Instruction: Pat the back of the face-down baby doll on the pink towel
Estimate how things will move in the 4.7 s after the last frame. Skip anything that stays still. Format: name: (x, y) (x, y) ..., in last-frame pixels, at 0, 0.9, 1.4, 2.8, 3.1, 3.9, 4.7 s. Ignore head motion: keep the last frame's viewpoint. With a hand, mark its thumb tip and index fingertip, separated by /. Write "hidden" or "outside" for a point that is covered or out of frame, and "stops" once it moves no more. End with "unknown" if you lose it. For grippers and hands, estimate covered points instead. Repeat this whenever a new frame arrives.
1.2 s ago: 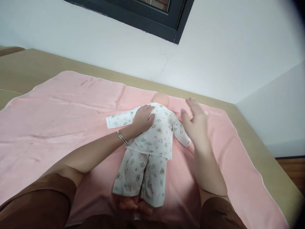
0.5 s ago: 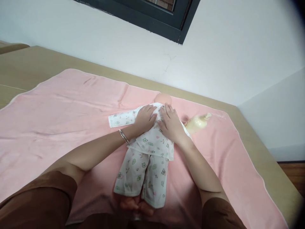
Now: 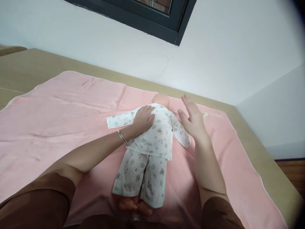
left hand: (153, 114)/(155, 109) (188, 108)/(200, 117) (174, 116)/(186, 124) unknown
right hand: (178, 111)/(180, 96) (199, 117)/(199, 110) (187, 121)/(188, 106) (139, 197)/(128, 162) (146, 148)/(149, 123) (149, 130)/(145, 125) (152, 125)/(149, 116)

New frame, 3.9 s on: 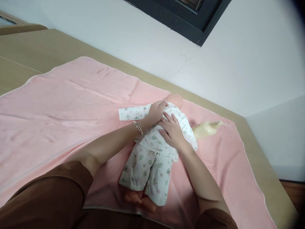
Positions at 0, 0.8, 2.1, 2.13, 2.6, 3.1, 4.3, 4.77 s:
left hand: (165, 102)/(169, 107) (163, 102)/(167, 109) (165, 115)/(169, 113) (166, 115)/(169, 113) (168, 114)/(168, 108) (168, 114)/(167, 107) (167, 114)/(169, 114) (166, 114)/(168, 110)
right hand: (160, 129)/(156, 123) (163, 124)/(161, 115) (170, 120)/(174, 112) (170, 119)/(174, 112) (177, 115)/(177, 111) (174, 117)/(177, 111) (172, 121)/(175, 115) (174, 117)/(175, 112)

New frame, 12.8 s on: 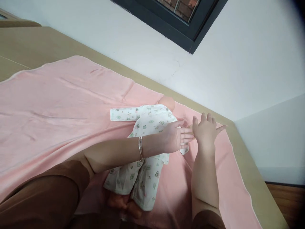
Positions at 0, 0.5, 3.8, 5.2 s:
baby doll in white patterned pajamas: (149, 156) (149, 156) (149, 156) (146, 145)
left hand: (188, 121)/(195, 130) (193, 122)/(205, 132) (169, 98)/(173, 103) (159, 114)/(164, 115)
right hand: (197, 117)/(202, 113) (209, 125)/(210, 111) unknown

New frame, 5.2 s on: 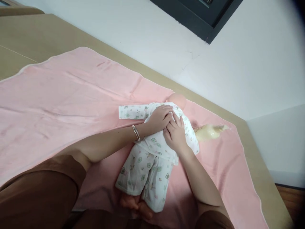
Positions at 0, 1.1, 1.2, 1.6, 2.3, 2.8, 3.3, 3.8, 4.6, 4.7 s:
left hand: (170, 113)/(175, 114) (167, 113)/(171, 109) (168, 114)/(169, 108) (171, 116)/(171, 107) (171, 115)/(171, 108) (170, 115)/(171, 108) (169, 115)/(171, 111) (172, 116)/(173, 114) (170, 115)/(172, 109) (170, 115)/(171, 108)
right hand: (165, 129)/(161, 119) (174, 120)/(177, 111) (176, 119)/(178, 111) (178, 117)/(179, 110) (177, 117)/(177, 110) (176, 118)/(179, 111) (175, 121)/(176, 113) (175, 121)/(176, 113) (175, 120)/(179, 111) (175, 120)/(179, 112)

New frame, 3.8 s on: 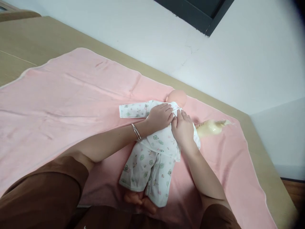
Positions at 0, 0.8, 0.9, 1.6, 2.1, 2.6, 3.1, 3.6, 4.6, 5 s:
left hand: (172, 113)/(173, 111) (170, 112)/(172, 106) (170, 112)/(171, 105) (171, 112)/(172, 107) (171, 113)/(171, 106) (171, 113)/(172, 107) (170, 113)/(171, 109) (174, 114)/(175, 107) (171, 113)/(170, 105) (171, 112)/(171, 105)

